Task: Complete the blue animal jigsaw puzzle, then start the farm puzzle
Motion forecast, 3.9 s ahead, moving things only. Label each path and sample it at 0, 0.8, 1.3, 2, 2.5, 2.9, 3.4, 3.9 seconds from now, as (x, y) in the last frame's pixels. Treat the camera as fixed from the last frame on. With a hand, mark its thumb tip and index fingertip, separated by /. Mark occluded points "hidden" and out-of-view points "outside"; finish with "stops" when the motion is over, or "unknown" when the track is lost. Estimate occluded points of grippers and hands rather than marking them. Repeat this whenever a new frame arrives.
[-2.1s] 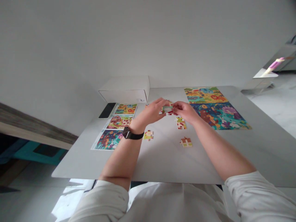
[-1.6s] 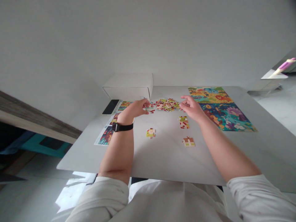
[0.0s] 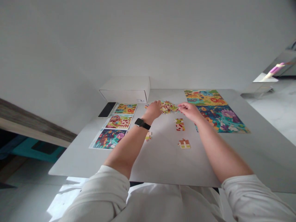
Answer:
fence puzzle piece with green tab: hidden (168, 106) (171, 128) (174, 132) (173, 136) (175, 141) (176, 143) (176, 144)
left hand: (161, 110)/(161, 106) (166, 110)/(167, 102) (167, 133)/(169, 125) (171, 133)/(171, 128) (172, 134)/(169, 134) (174, 138)/(169, 139) (174, 140)/(171, 141) (175, 150)/(179, 147)
right hand: (179, 109)/(177, 107) (177, 107)/(176, 105) (176, 124)/(175, 124) (176, 131)/(176, 130) (176, 134)/(175, 134) (186, 143)/(183, 139) stops

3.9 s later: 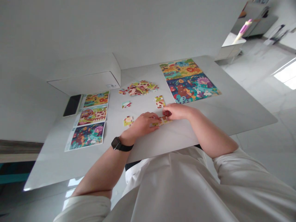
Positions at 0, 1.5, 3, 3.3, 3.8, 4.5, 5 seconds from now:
right hand: (169, 118)/(164, 117) (169, 118)/(164, 117) (171, 122)/(166, 118) (171, 122)/(165, 119) (169, 121)/(164, 119) (168, 123)/(164, 119) (167, 124)/(164, 119)

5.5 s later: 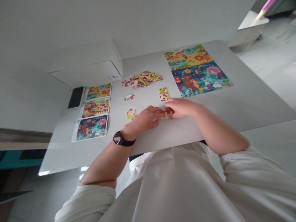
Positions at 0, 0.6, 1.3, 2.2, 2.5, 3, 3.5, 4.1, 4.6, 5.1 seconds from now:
fence puzzle piece with green tab: (161, 116) (160, 115) (155, 117) (154, 117) (154, 117) (154, 117) (157, 117) (162, 116) stops
left hand: (157, 120)/(165, 116) (156, 119)/(163, 110) (151, 121)/(160, 109) (154, 121)/(156, 114) (154, 121)/(156, 115) (154, 121)/(156, 112) (156, 121)/(157, 114) (161, 119)/(165, 114) (162, 117)/(166, 114) (161, 119)/(163, 110)
right hand: (172, 118)/(167, 113) (172, 118)/(168, 112) (173, 116)/(169, 111) (174, 113)/(170, 111) stops

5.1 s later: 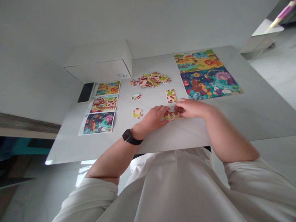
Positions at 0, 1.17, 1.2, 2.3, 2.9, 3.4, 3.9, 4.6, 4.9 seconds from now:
fence puzzle piece with green tab: (169, 117) (157, 119) stops
brown and green puzzle piece: hidden hidden hidden hidden hidden hidden hidden (155, 81) (156, 93)
left hand: (166, 120)/(169, 112) (156, 123)/(160, 113) (156, 123)/(160, 113) (153, 105)/(157, 104) (157, 109)/(159, 103) (157, 109)/(159, 102) (158, 111)/(160, 101) (147, 100)/(146, 98) (148, 97)/(147, 100)
right hand: (180, 115)/(177, 113) (181, 116)/(176, 115) (181, 116)/(177, 115) (170, 81)/(170, 84) (156, 80)/(154, 76) (150, 85)/(146, 78) (155, 84)/(151, 76) (157, 83)/(149, 72) (160, 97)/(151, 85)

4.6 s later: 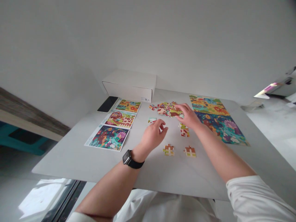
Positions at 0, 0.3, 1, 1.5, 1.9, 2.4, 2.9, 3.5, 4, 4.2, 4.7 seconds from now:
brown and green puzzle piece: (175, 113) (176, 126) (176, 129) (177, 129) (176, 130) (176, 134) (179, 137) (179, 136) (177, 136) (176, 136) (175, 138)
left hand: (166, 129)/(165, 126) (168, 127)/(166, 129) (169, 129)/(167, 133) (166, 125)/(165, 129) (170, 130)/(168, 130) (170, 136)/(170, 135) (174, 137)/(172, 137) (167, 125)/(167, 128) (171, 129)/(168, 134) (172, 132)/(169, 137) (172, 135)/(170, 136)
right hand: (177, 116)/(173, 106) (178, 130)/(175, 118) (181, 134)/(181, 131) (180, 134)/(181, 131) (180, 135)/(181, 132) (180, 141)/(179, 132) (183, 141)/(179, 135) (183, 141)/(180, 133) (181, 141)/(179, 133) stops

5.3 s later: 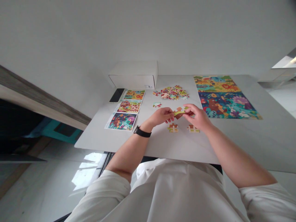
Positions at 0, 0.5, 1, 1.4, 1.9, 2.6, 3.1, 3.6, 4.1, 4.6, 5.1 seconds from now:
brown and green puzzle piece: (179, 113) (180, 114) (180, 113) (179, 116) (182, 126) (184, 127) (184, 128) (184, 128) (184, 128) (181, 121) (182, 119)
left hand: (177, 115)/(173, 117) (178, 120)/(174, 122) (177, 117)/(174, 121) (176, 113)/(172, 118) (180, 120)/(176, 126) (180, 121)/(177, 124) (183, 132)/(189, 128) (183, 131)/(188, 130) (183, 130)/(189, 129) (178, 125)/(184, 117) (172, 112)/(174, 110)
right hand: (183, 115)/(182, 107) (183, 113)/(183, 108) (183, 113)/(183, 110) (184, 116)/(185, 117) (189, 115)/(187, 115) (195, 126)/(189, 124) (194, 127)/(190, 126) (195, 127)/(189, 126) (194, 127)/(189, 126) (188, 119)/(185, 117) (184, 117)/(185, 116)

